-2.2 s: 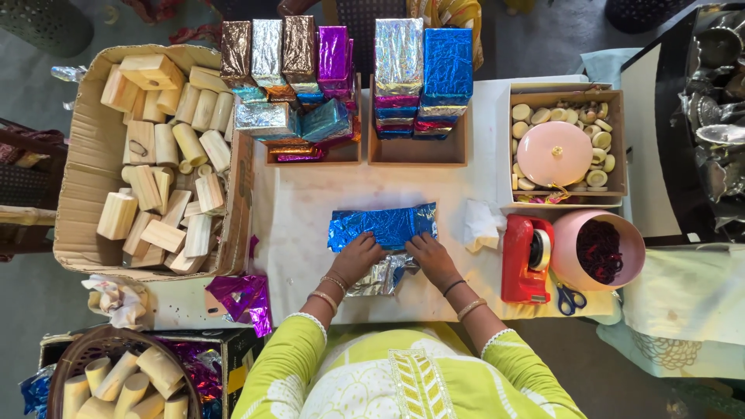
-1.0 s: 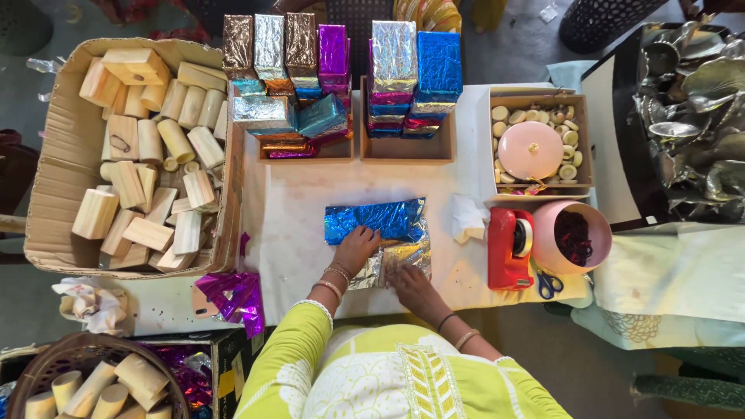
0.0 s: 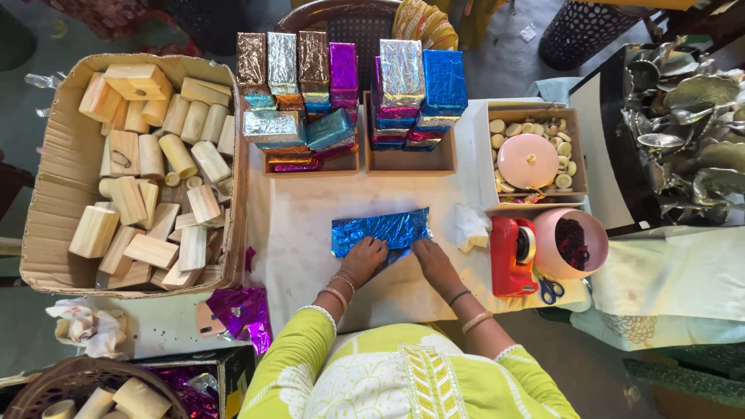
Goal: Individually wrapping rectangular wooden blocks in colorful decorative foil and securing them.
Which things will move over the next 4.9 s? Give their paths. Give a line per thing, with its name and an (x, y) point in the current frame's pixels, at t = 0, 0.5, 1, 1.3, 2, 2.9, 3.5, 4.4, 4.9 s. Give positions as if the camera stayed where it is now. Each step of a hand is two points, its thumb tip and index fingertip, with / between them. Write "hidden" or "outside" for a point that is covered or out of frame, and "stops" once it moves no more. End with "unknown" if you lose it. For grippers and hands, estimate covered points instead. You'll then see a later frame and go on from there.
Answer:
left hand: (380, 254)/(385, 246) (376, 257)/(385, 245) (372, 258)/(384, 244) (379, 270)/(378, 254) (350, 227)/(349, 230) (387, 240)/(390, 223) (388, 239)/(385, 208) (392, 238)/(382, 220) (393, 231)/(380, 221)
right hand: (419, 254)/(415, 251) (408, 231)/(404, 224) (406, 232)/(402, 226) (407, 229)/(403, 224) (407, 225)/(407, 220) (416, 221)/(419, 214) (428, 233)/(429, 230) (414, 227)/(419, 228) (423, 219)/(427, 220)

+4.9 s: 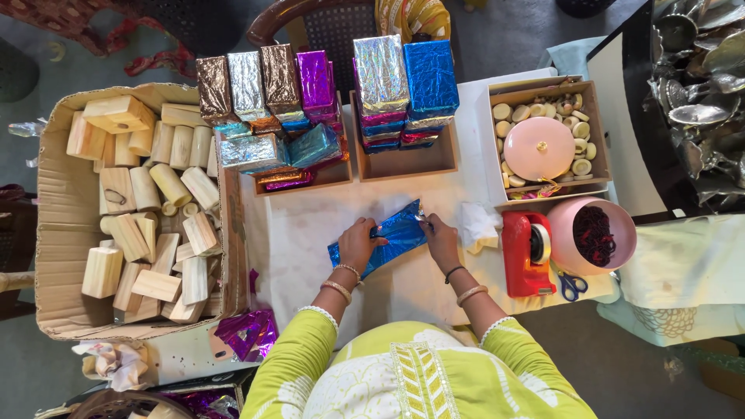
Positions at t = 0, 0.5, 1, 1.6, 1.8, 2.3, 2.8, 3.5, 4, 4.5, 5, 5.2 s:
left hand: (387, 241)/(373, 232) (385, 241)/(372, 231) (386, 242)/(372, 231) (385, 236)/(375, 230) (385, 236)/(375, 229) (383, 235)/(374, 229) (380, 238)/(368, 234) (344, 253)/(340, 248) (375, 243)/(375, 230) (376, 251)/(384, 238) (380, 267)/(391, 249) (378, 268)/(390, 252)
right hand: (420, 222)/(425, 223) (435, 218)/(434, 211) (407, 228)/(417, 223) (410, 222)/(417, 220) (415, 217)/(419, 216) (393, 238)/(391, 228) (386, 235)/(376, 219) (385, 238)/(377, 225) (385, 237)/(381, 226) (408, 264)/(407, 261) (417, 280)/(414, 274) (414, 270)/(412, 267)

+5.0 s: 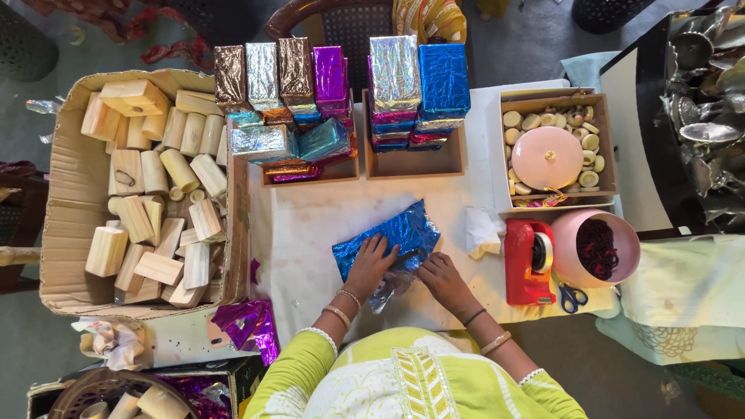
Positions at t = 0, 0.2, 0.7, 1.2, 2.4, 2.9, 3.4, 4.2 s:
left hand: (385, 263)/(397, 245) (383, 264)/(396, 249) (380, 264)/(390, 249) (370, 272)/(382, 256) (364, 255)/(364, 242) (382, 256)/(391, 234) (387, 254)/(390, 231) (381, 251)/(392, 226)
right hand: (421, 278)/(418, 272) (419, 268)/(418, 265) (402, 242)/(397, 238) (395, 232)/(395, 229) (391, 226)/(392, 219) (393, 227)/(394, 219) (426, 227)/(427, 213) (438, 214)/(442, 207)

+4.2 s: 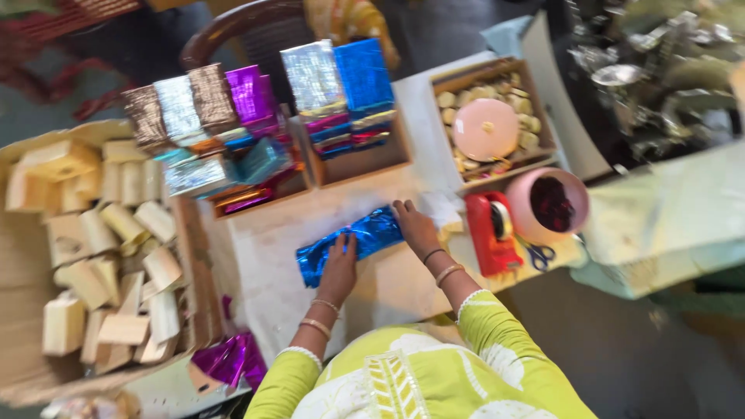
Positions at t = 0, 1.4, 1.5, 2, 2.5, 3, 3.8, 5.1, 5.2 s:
right hand: (394, 213)/(396, 206) (514, 257)/(517, 257) (516, 259)/(518, 258) (514, 267)/(528, 263) (512, 270)/(515, 269) (393, 267)/(395, 264) (357, 235)/(358, 233) (364, 228)/(362, 227) (353, 235)/(363, 226)

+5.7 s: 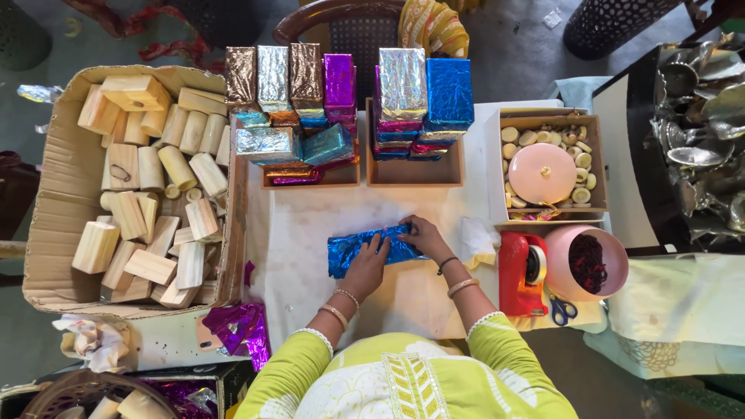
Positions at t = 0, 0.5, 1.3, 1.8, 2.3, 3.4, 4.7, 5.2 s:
block in blue foil wrapper: (378, 248) (386, 246) (400, 229) stops
left hand: (381, 264)/(387, 238) (389, 262)/(382, 227) (406, 256)/(374, 215) (400, 240)/(389, 217) (401, 230)/(393, 218) (399, 222)/(391, 211) (401, 261)/(405, 248) (400, 261)/(406, 232)
right hand: (400, 237)/(402, 224) (444, 245)/(441, 251) (401, 240)/(409, 218) (404, 246)/(406, 218) (412, 232)/(417, 218) (402, 229)/(414, 210) (400, 229)/(413, 212) (408, 232)/(417, 217)

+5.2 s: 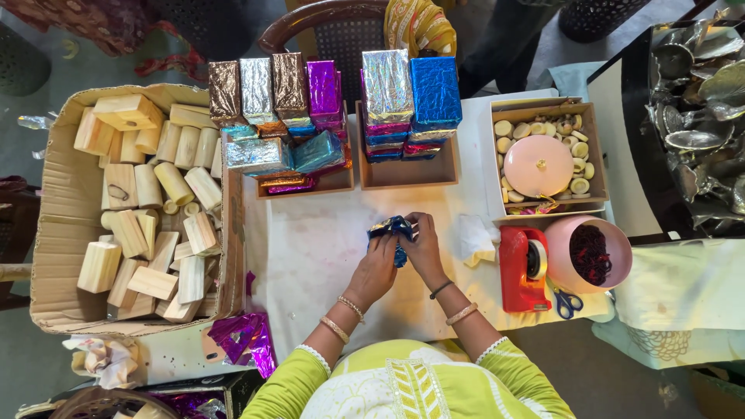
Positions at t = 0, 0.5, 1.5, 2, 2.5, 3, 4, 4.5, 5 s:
left hand: (392, 264)/(396, 235) (394, 263)/(395, 229) (390, 264)/(394, 244) (389, 262)/(394, 241) (383, 234)/(386, 214) (383, 221)/(385, 217) (381, 239)/(383, 231) (382, 249)/(389, 233) (385, 251)/(392, 231)
right hand: (400, 235)/(407, 219) (403, 234)/(409, 223) (398, 238)/(400, 222) (411, 232)/(415, 222) (395, 237)/(404, 232) (395, 237)/(394, 228) (396, 237)/(390, 223) (397, 235)/(395, 219) (397, 222)/(387, 211)

